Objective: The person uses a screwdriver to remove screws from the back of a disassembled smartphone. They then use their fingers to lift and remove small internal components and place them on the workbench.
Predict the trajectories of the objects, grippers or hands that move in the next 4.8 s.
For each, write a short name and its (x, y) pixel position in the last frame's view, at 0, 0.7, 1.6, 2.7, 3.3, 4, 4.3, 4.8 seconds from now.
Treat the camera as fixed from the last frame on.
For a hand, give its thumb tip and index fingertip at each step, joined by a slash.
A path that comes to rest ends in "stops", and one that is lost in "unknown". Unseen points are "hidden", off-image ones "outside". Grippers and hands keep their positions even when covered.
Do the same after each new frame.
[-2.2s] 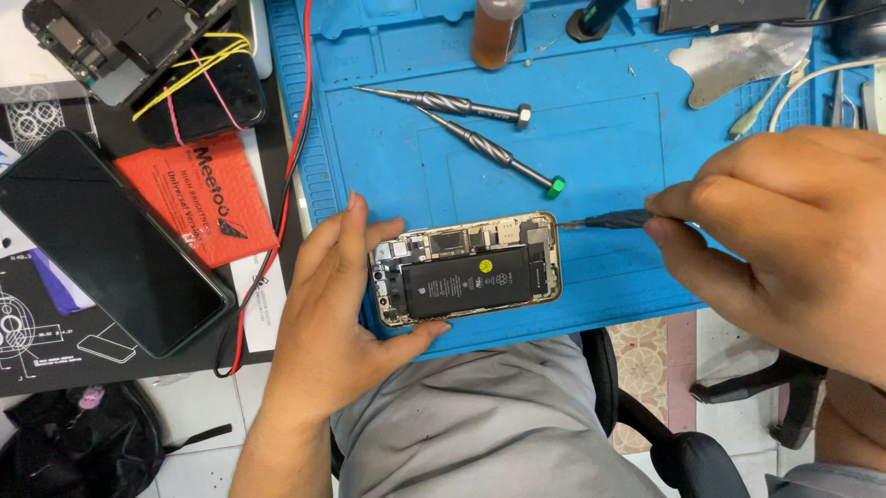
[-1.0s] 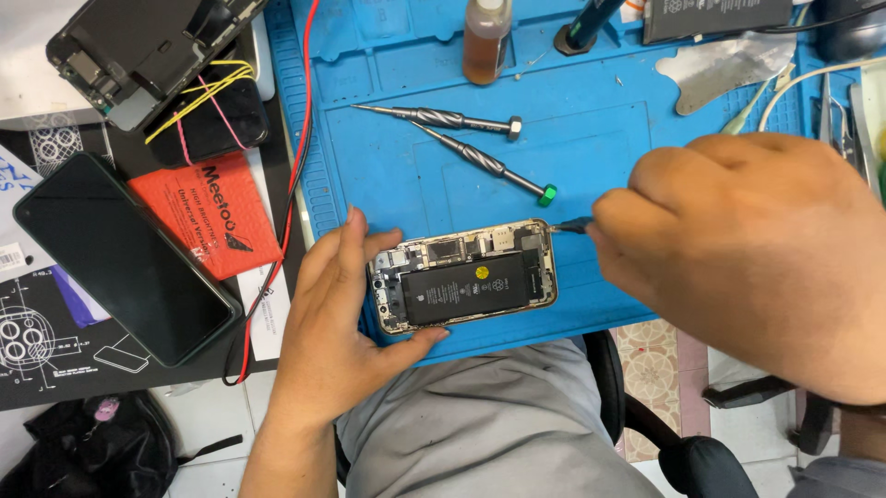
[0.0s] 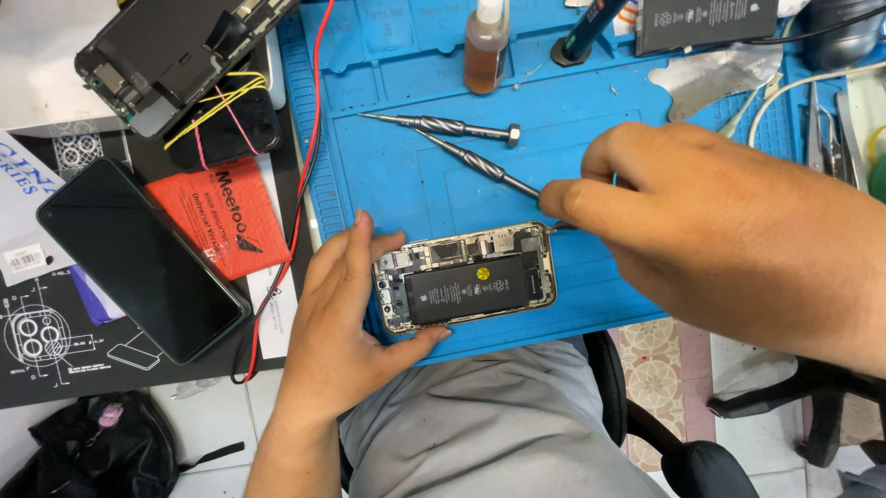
black-capped precision screwdriver: (563, 225) (597, 239) (628, 219) (559, 226) (579, 211) (588, 253) (593, 259) (592, 262)
left hand: (442, 333)/(358, 206) (496, 285)/(464, 187) (450, 337)/(412, 191) (448, 331)/(406, 193) (447, 331)/(411, 198) (488, 296)/(472, 212) (490, 302)/(470, 217) (492, 304)/(470, 225)
right hand: (608, 231)/(546, 200) (631, 224)/(615, 224) (620, 224)/(640, 207) (608, 226)/(570, 196) (574, 239)/(572, 184) (617, 255)/(611, 236) (620, 262)/(614, 238) (617, 265)/(612, 243)

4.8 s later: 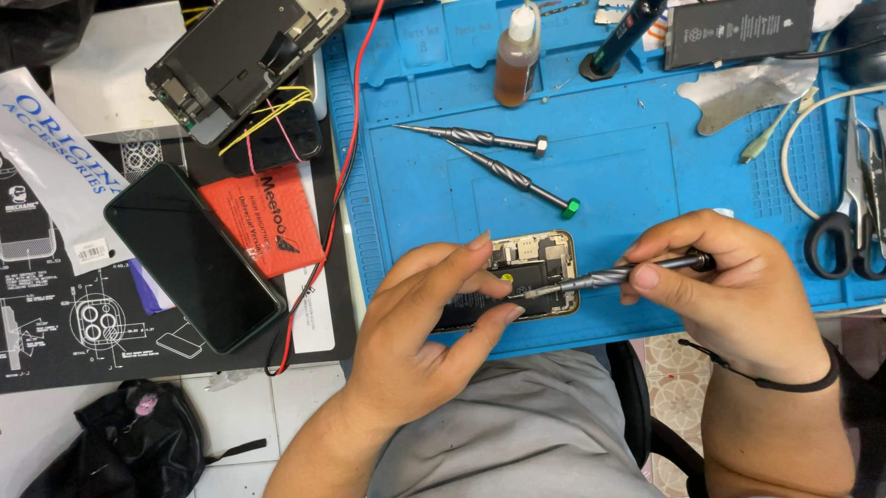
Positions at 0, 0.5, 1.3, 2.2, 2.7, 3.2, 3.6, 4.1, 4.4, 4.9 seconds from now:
black-capped precision screwdriver: (616, 275) (606, 286) (616, 295) (702, 262) (703, 268) (700, 274) (701, 271) (661, 270) (650, 281) (662, 251)
green-capped precision screwdriver: (514, 177) (514, 177) (514, 177) (485, 162) (422, 126) (472, 44) (465, 45) (436, 59) stops
silver-capped precision screwdriver: (473, 137) (473, 137) (473, 137) (437, 118) (418, 108) (458, 21) (444, 70) (432, 92) stops
left hand: (512, 313)/(491, 236) (516, 309)/(500, 235) (546, 307)/(565, 226) (443, 175)/(457, 158) (418, 150)/(424, 115) (464, 52)/(475, 27) (457, 92)/(457, 26) (554, 279)/(560, 243) (567, 290)/(573, 265) (471, 345)/(398, 219)
right hand: (642, 279)/(637, 257) (628, 291)/(629, 267) (633, 302)/(643, 279) (724, 267)/(731, 256) (729, 272)/(736, 263) (727, 280)/(734, 271) (727, 276)/(734, 268) (680, 279)/(694, 264) (662, 283)/(671, 269) (674, 264)/(700, 245)

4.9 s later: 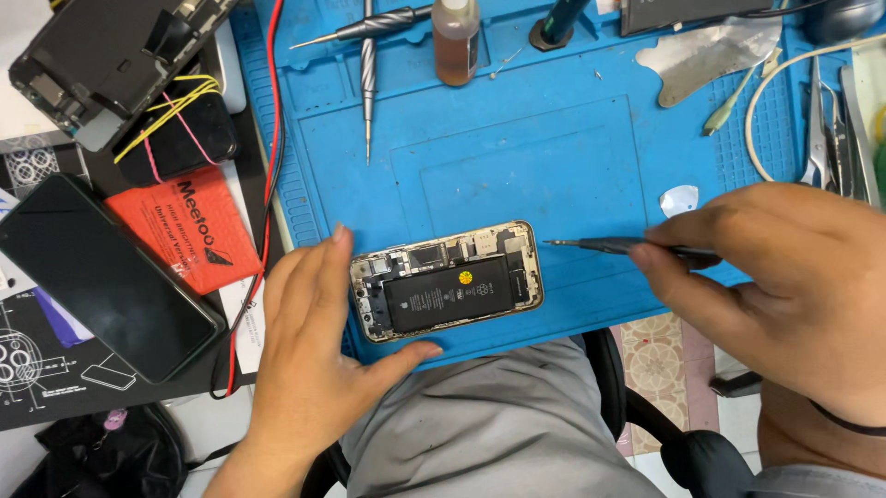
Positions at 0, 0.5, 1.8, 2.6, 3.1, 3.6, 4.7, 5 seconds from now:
black-capped precision screwdriver: (631, 246) (600, 257) (555, 255) (575, 252) (589, 250) (607, 277) (608, 281) (601, 279)
left hand: (434, 351)/(341, 223) (437, 336)/(331, 226) (437, 334)/(332, 225) (435, 334)/(332, 227) (432, 343)/(336, 238) (480, 348)/(422, 275) (429, 344)/(307, 230) (431, 341)/(315, 234)
right hand: (644, 259)/(671, 239) (606, 264)/(623, 246) (581, 290)/(602, 251) (614, 283)/(528, 238) (622, 272)/(618, 245) (643, 272)/(631, 256) (615, 285)/(638, 273) (613, 283)/(635, 272)

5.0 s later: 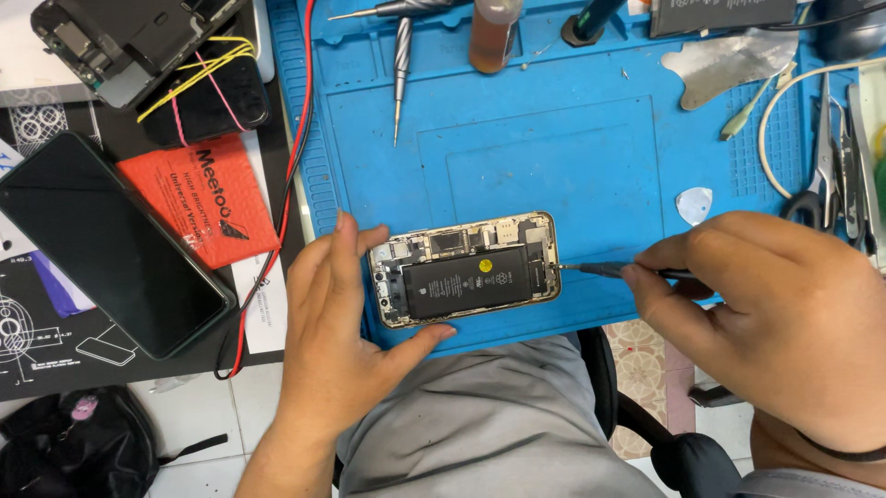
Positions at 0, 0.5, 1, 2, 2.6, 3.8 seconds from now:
black-capped precision screwdriver: (626, 270) (622, 272) (607, 271) (579, 269) (619, 254) (644, 278)
left hand: (444, 330)/(338, 211) (444, 326)/(343, 213) (442, 323)/(339, 206) (444, 329)/(398, 239) (478, 305)/(454, 240) (455, 337)/(358, 218)
right hand: (638, 274)/(661, 263) (632, 271)/(646, 258) (627, 313)/(606, 272) (652, 327)/(585, 270) (645, 256)/(642, 238) (659, 291)/(677, 273)

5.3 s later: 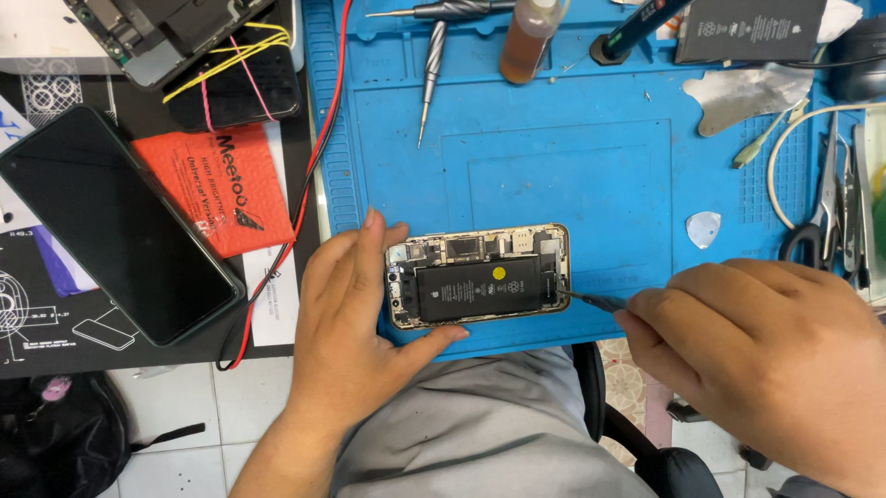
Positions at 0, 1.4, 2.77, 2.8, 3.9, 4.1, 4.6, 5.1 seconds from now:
black-capped precision screwdriver: (616, 304) (620, 296) (633, 305) (637, 305) (600, 313) (577, 311) (575, 309) (595, 308)
left hand: (459, 334)/(368, 208) (457, 336)/(383, 216) (522, 342)/(509, 262) (517, 343)/(492, 255) (451, 326)/(348, 211) (450, 324)/(341, 207) (452, 326)/(352, 211) (450, 327)/(356, 210)
right hand: (637, 328)/(657, 320) (637, 335)/(631, 276) (651, 310)/(661, 294) (658, 313)/(671, 295) (611, 353)/(657, 341) (645, 366)/(618, 326) (649, 381)/(595, 312) (638, 361)/(614, 296)

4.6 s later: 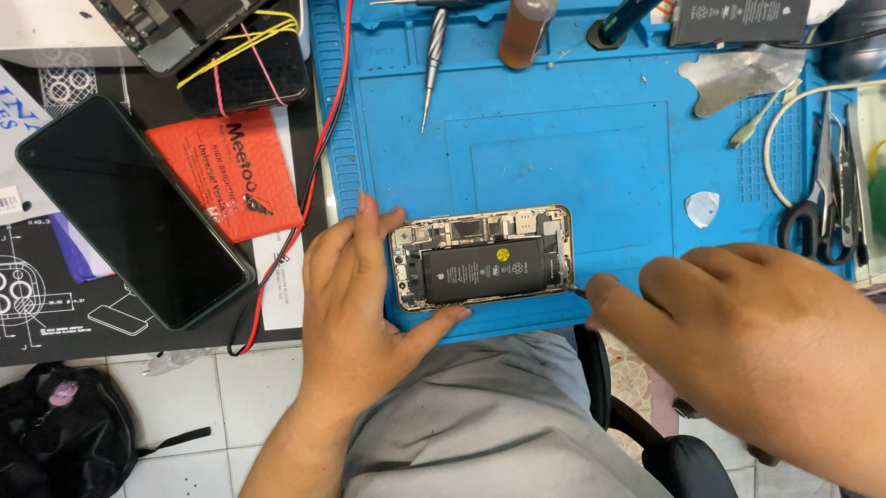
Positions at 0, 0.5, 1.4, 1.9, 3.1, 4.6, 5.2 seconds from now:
black-capped precision screwdriver: (581, 292) (601, 290) (627, 275) (613, 286) (645, 283) (706, 220) (713, 212)
left hand: (461, 310)/(364, 193) (459, 311)/(367, 193) (541, 311)/(531, 221) (545, 310)/(543, 216) (584, 274)/(559, 160) (578, 94)/(593, 59) (665, 143)/(682, 107)
right hand: (656, 360)/(601, 295) (644, 341)/(619, 278) (651, 278)/(640, 262) (642, 299)/(641, 275) (654, 296)/(679, 275) (712, 232)/(734, 232) (724, 225)/(737, 228)

